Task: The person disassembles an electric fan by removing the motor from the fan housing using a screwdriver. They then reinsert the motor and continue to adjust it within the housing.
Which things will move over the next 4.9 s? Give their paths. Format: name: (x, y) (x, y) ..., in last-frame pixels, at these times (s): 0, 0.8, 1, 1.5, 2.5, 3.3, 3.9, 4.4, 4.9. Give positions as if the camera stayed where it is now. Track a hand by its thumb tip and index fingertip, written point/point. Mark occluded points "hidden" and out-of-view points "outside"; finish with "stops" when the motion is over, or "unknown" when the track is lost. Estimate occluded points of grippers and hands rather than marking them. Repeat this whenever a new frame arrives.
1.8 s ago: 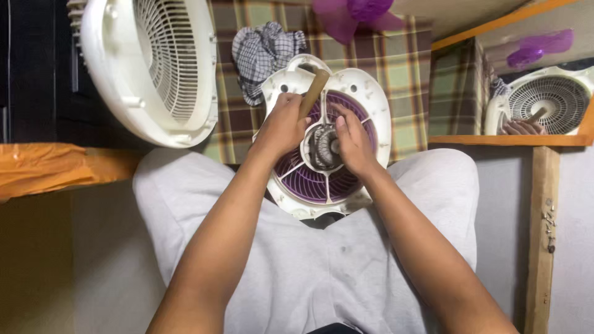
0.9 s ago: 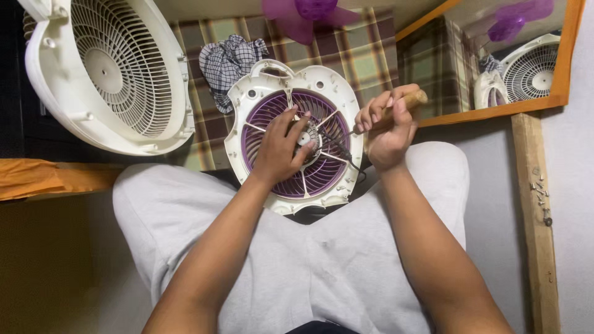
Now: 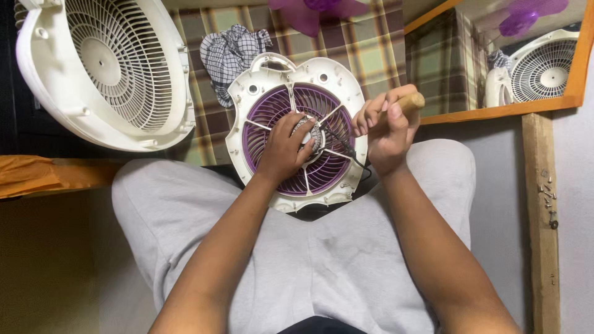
wooden-handled screwdriver: (382, 117) (333, 141) (347, 139) (344, 161) (342, 136) (337, 142) (357, 152) stops
left hand: (313, 142)/(312, 121) (314, 144)/(312, 122) (313, 143)/(311, 121) (315, 146)/(308, 119) (316, 147)/(309, 122) (312, 141)/(307, 122) (313, 154)/(304, 116) (313, 155)/(309, 124) (312, 166)/(305, 123)
right hand: (394, 105)/(389, 106) (331, 134)/(324, 128) (346, 146)/(354, 134) (358, 176)/(346, 156) (327, 133)/(343, 127) (344, 142)/(334, 120) (339, 137)/(361, 141) (340, 136)/(361, 130) (340, 137)/(360, 131)

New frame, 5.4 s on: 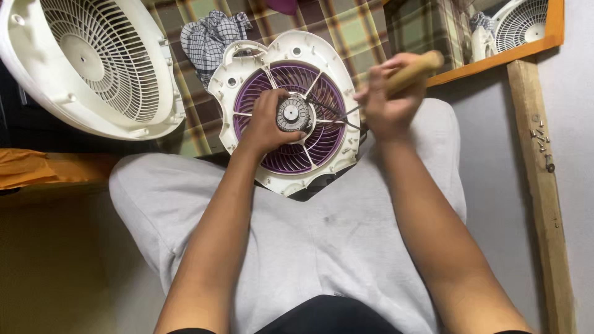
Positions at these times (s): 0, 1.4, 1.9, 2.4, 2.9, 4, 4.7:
wooden-handled screwdriver: (381, 94) (375, 151) (371, 149) (371, 149) (386, 136) (359, 68) (352, 69)
white fan housing with purple grille: (287, 115) (279, 100) (280, 100) (280, 99) stops
round metal fan motor: (292, 114) (284, 101) (285, 101) (285, 100) (286, 100) (289, 99) (289, 96)
left hand: (301, 139)/(286, 94) (289, 136)/(252, 81) (288, 135)/(254, 81) (290, 136)/(255, 82) (291, 135)/(257, 80) (289, 126)/(284, 86) (287, 122)/(283, 85)
right hand: (372, 70)/(391, 63) (350, 139)/(357, 139) (344, 142)/(358, 135) (343, 137)/(352, 136) (381, 102)/(371, 108) (364, 59)/(374, 42) (353, 64)/(360, 48)

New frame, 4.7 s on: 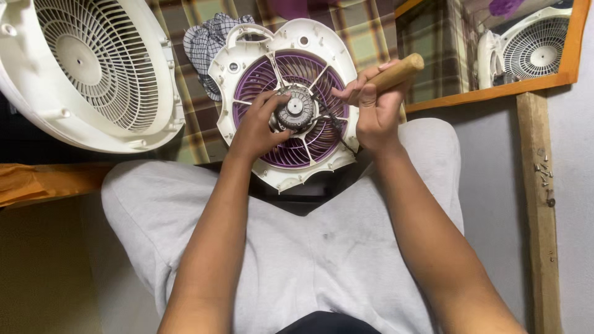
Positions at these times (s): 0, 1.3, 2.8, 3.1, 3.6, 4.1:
wooden-handled screwdriver: (365, 90) (346, 97) (360, 90) (345, 106) (337, 121) (349, 120)
left hand: (290, 135)/(289, 97) (291, 136)/(289, 96) (291, 137)/(289, 98) (295, 140)/(291, 98) (297, 167)/(274, 124) (283, 168)/(270, 131)
right hand: (367, 86)/(375, 69) (344, 95)/(355, 80) (358, 88)/(373, 70) (332, 106)/(362, 81) (352, 115)/(364, 89) (353, 104)/(377, 88)

